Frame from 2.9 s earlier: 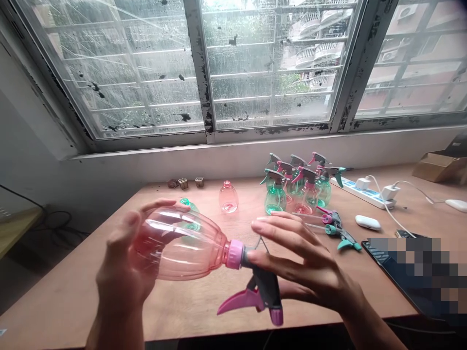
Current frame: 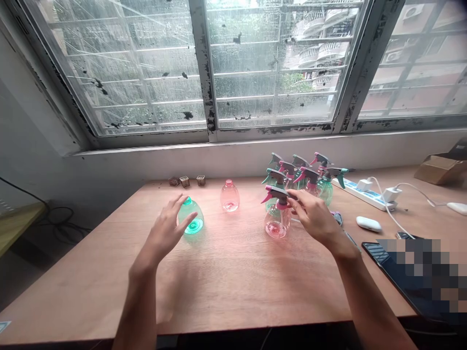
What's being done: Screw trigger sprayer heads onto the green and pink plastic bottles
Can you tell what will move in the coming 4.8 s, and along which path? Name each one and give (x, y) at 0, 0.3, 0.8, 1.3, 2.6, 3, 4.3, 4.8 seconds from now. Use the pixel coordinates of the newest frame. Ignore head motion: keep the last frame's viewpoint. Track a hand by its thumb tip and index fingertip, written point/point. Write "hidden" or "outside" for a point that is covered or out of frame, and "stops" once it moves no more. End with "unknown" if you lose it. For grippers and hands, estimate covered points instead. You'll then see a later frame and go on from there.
green plastic bottle: (191, 217) (194, 218) (217, 227) (221, 243) hidden hidden hidden (226, 258)
teal and grey trigger sprayer head: (346, 236) (346, 236) (346, 236) hidden hidden (383, 288) (393, 292) (363, 288)
left hand: (196, 211)/(190, 197) (199, 214)/(197, 207) (220, 229)/(221, 213) (223, 235)/(227, 217) (219, 248)/(212, 200) (207, 258)/(206, 211) (207, 258)/(204, 212) (225, 284)/(225, 226)
right hand: (289, 199)/(282, 193) (288, 206)/(284, 188) (317, 213)/(320, 210) unknown

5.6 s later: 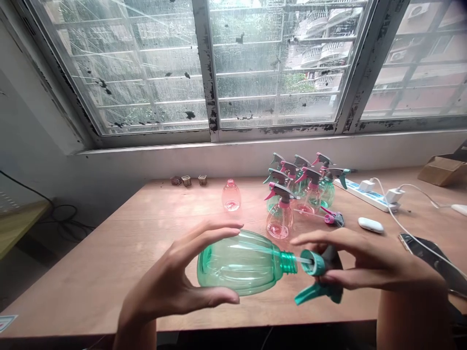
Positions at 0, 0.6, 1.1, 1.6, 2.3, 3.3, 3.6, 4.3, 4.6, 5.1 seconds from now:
green plastic bottle: (242, 263) (224, 242) (236, 229) (233, 219) (231, 219) (232, 210) (231, 211) (221, 222) stops
teal and grey trigger sprayer head: (325, 271) (294, 234) (312, 235) (301, 231) (310, 231) (309, 243) (307, 241) (298, 247) (298, 234) (303, 240)
left hand: (241, 308)/(242, 234) (230, 280)/(203, 204) (219, 249)/(225, 204) (222, 247)/(199, 189) (227, 244)/(200, 187) (222, 260)/(196, 186) (211, 230)/(198, 189) (200, 239)/(194, 186) (219, 278)/(188, 196) (209, 250)/(191, 187)
right hand: (320, 278)/(291, 250) (282, 245)/(271, 228) (276, 242)/(286, 226) (273, 239)/(276, 228) (275, 238)/(282, 223) (277, 238)/(285, 221) (275, 239)/(283, 223) (268, 246)/(272, 232) (275, 244)/(273, 234) (269, 244)/(275, 228)

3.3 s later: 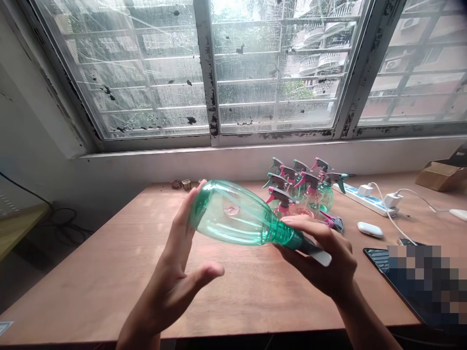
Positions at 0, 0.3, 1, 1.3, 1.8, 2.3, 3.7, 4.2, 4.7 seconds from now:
green plastic bottle: (233, 214) (231, 215) (222, 226) (223, 229) (221, 226) (219, 228) (222, 225) (230, 219) (229, 224)
teal and grey trigger sprayer head: (308, 247) (306, 245) (297, 251) (297, 238) (302, 245) (296, 252) (295, 255) (309, 243) (308, 240)
left hand: (222, 263)/(198, 191) (212, 234)/(200, 194) (202, 242)/(195, 191) (219, 282)/(190, 201) (210, 254)/(193, 192) (198, 262)/(194, 192) (185, 245)/(197, 192) (219, 262)/(191, 199) (208, 253)/(192, 207)
right hand: (276, 243)/(284, 226) (274, 243)/(282, 228) (268, 250)/(271, 237) (275, 249)/(273, 239) (269, 248)/(274, 233) (266, 249)/(271, 236) (264, 258)/(271, 243) (277, 247)/(281, 230) (280, 247)/(283, 228)

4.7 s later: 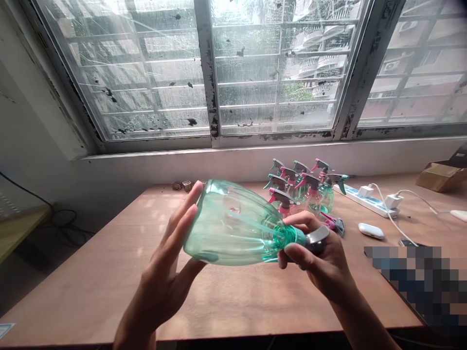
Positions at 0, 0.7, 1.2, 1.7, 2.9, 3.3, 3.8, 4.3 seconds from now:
green plastic bottle: (231, 225) (228, 216) (226, 215) (230, 213) (236, 209) (229, 214) (228, 219) (231, 217)
teal and grey trigger sprayer head: (310, 241) (298, 243) (292, 247) (298, 238) (306, 234) (301, 241) (300, 239) (294, 239)
left hand: (211, 253)/(196, 208) (220, 251)/(193, 202) (213, 227)/(208, 193) (218, 246)/(196, 193) (216, 244)/(203, 196) (209, 233)/(201, 192) (210, 259)/(190, 190) (210, 248)/(195, 201)
right hand: (282, 248)/(285, 229) (274, 242)/(272, 233) (263, 249)/(270, 233) (266, 242)/(274, 227) (276, 235)/(282, 222) (269, 245)/(279, 229) (269, 244)/(276, 230) (278, 230)/(274, 226)

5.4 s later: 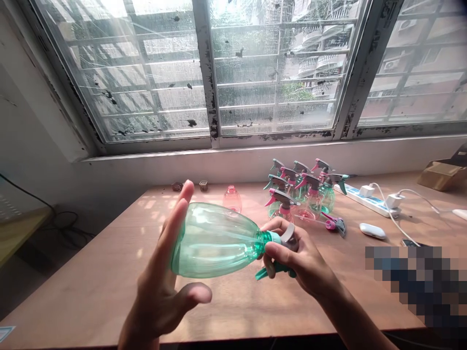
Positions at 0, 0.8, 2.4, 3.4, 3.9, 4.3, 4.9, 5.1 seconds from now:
green plastic bottle: (215, 241) (221, 241) hidden (215, 241) (216, 239) (225, 240) (228, 229) (231, 232)
teal and grey trigger sprayer head: (285, 245) (291, 244) (296, 250) (281, 245) (293, 259) (290, 241) (299, 243) (298, 239)
left hand: (212, 290)/(182, 204) (206, 283)/(195, 196) unknown
right hand: (262, 248)/(261, 240) (269, 250)/(266, 239) (264, 258)/(271, 240) (260, 248)/(260, 239) (262, 259)/(268, 245) (267, 248)/(267, 235) (268, 250)/(275, 234) (272, 244)/(273, 232)

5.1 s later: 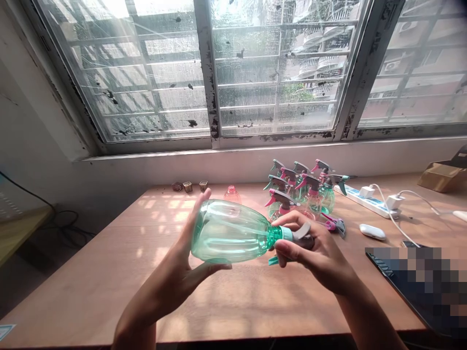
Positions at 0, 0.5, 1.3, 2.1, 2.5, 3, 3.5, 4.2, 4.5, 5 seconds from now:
green plastic bottle: (231, 232) (230, 224) (229, 225) (235, 225) (235, 220) (239, 214) (232, 222) (234, 231) (238, 227) (220, 262)
teal and grey trigger sprayer head: (298, 239) (297, 243) (301, 244) (298, 241) (305, 240) (296, 242) (293, 248) (296, 269) (307, 255) (296, 303)
left hand: (226, 258)/(204, 196) (216, 248)/(215, 200) (220, 257)/(201, 195) (218, 252)/(204, 208) (213, 247)/(203, 208) (208, 241)/(203, 227) (212, 235)/(211, 212) (205, 232)/(214, 219) (210, 236)/(210, 219) (163, 265)/(210, 215)
right hand: (272, 244)/(273, 232) (268, 250)/(274, 235) (269, 250)/(276, 234) (279, 235)/(276, 226) (276, 244)/(279, 229) (281, 231)/(279, 235) (266, 251)/(271, 236) (274, 263)/(270, 252) (275, 257)/(284, 239) (268, 296)/(271, 274)

